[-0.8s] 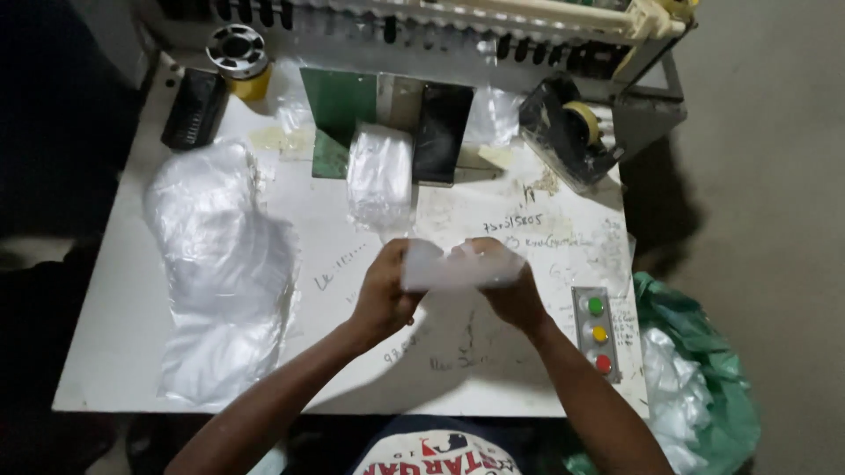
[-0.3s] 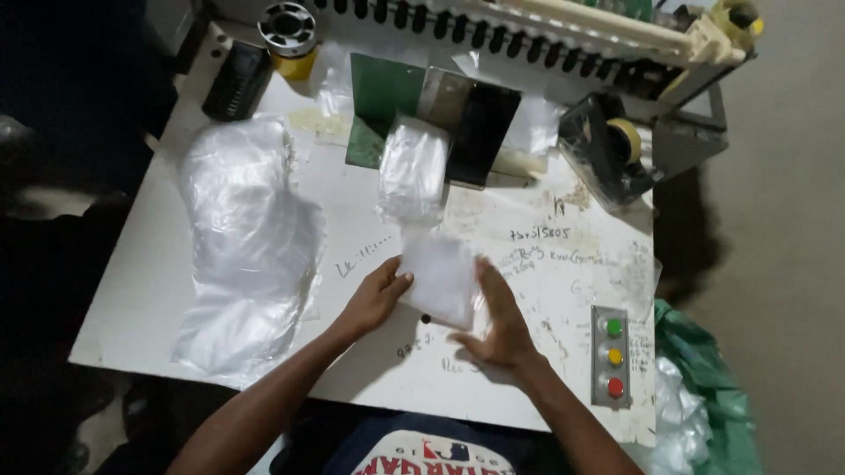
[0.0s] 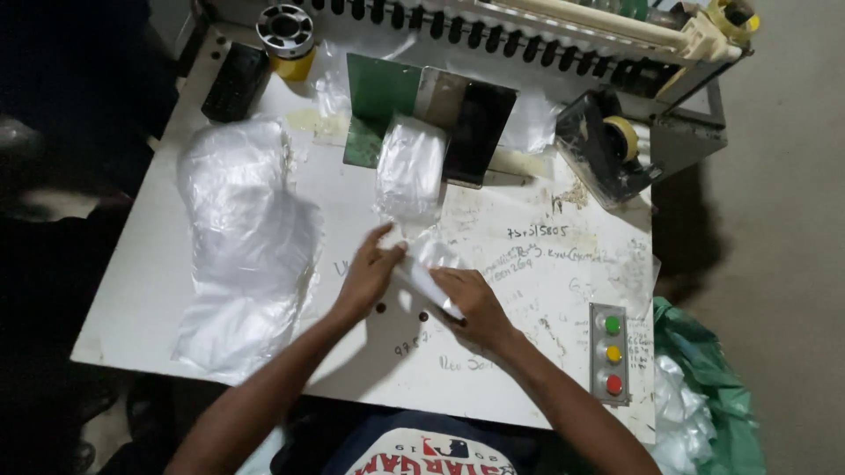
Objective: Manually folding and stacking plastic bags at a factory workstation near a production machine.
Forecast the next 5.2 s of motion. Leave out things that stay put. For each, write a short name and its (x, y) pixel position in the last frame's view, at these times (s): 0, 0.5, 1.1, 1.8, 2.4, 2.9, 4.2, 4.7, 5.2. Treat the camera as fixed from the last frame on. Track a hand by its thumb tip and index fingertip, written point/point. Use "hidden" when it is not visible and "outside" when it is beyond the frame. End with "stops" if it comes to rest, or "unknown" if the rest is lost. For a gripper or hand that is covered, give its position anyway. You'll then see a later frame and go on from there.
folded bundle of white plastic bags: (429, 274) (444, 298) (456, 308) (512, 307) (515, 322) (515, 298) (439, 274) (437, 347) (441, 369)
single clear plastic bag: hidden hidden (239, 306) (463, 300) (484, 327) (503, 281) (439, 277) (437, 341) (441, 369)
left hand: (403, 247)/(391, 233) (431, 292)/(427, 288) (236, 297)/(233, 298) (422, 273)/(463, 304) (464, 310)/(455, 309) (479, 293)/(483, 287) (470, 307)/(468, 301) (419, 307)/(416, 292) (433, 339)/(431, 338)
right hand: (429, 311)/(428, 279) (438, 311)/(450, 278) (459, 313)/(462, 291) (510, 335)/(510, 308) (504, 332)/(506, 307) (514, 295)/(520, 282) (509, 270)/(509, 235) (468, 320)/(471, 302) (454, 343)/(455, 342)

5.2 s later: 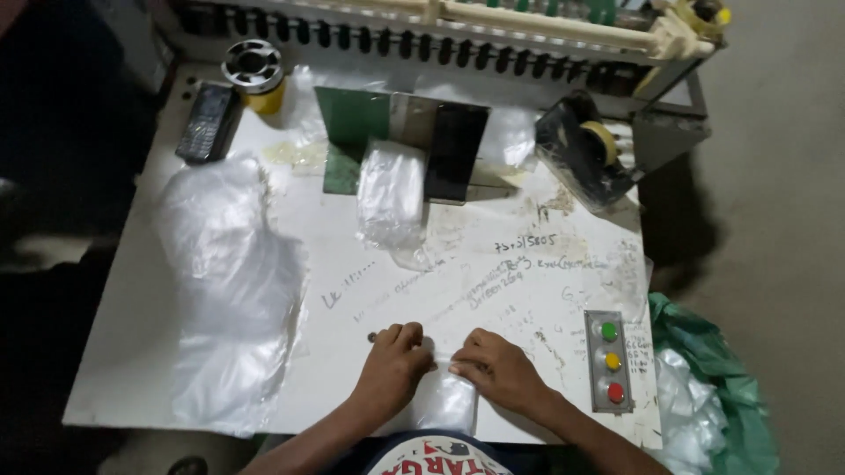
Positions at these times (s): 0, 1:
folded bundle of white plastic bags: (442, 393) (406, 298)
single clear plastic bag: (442, 393) (406, 298)
left hand: (432, 364)/(430, 362) (414, 322)/(411, 316)
right hand: (453, 366)/(454, 364) (636, 155)/(632, 161)

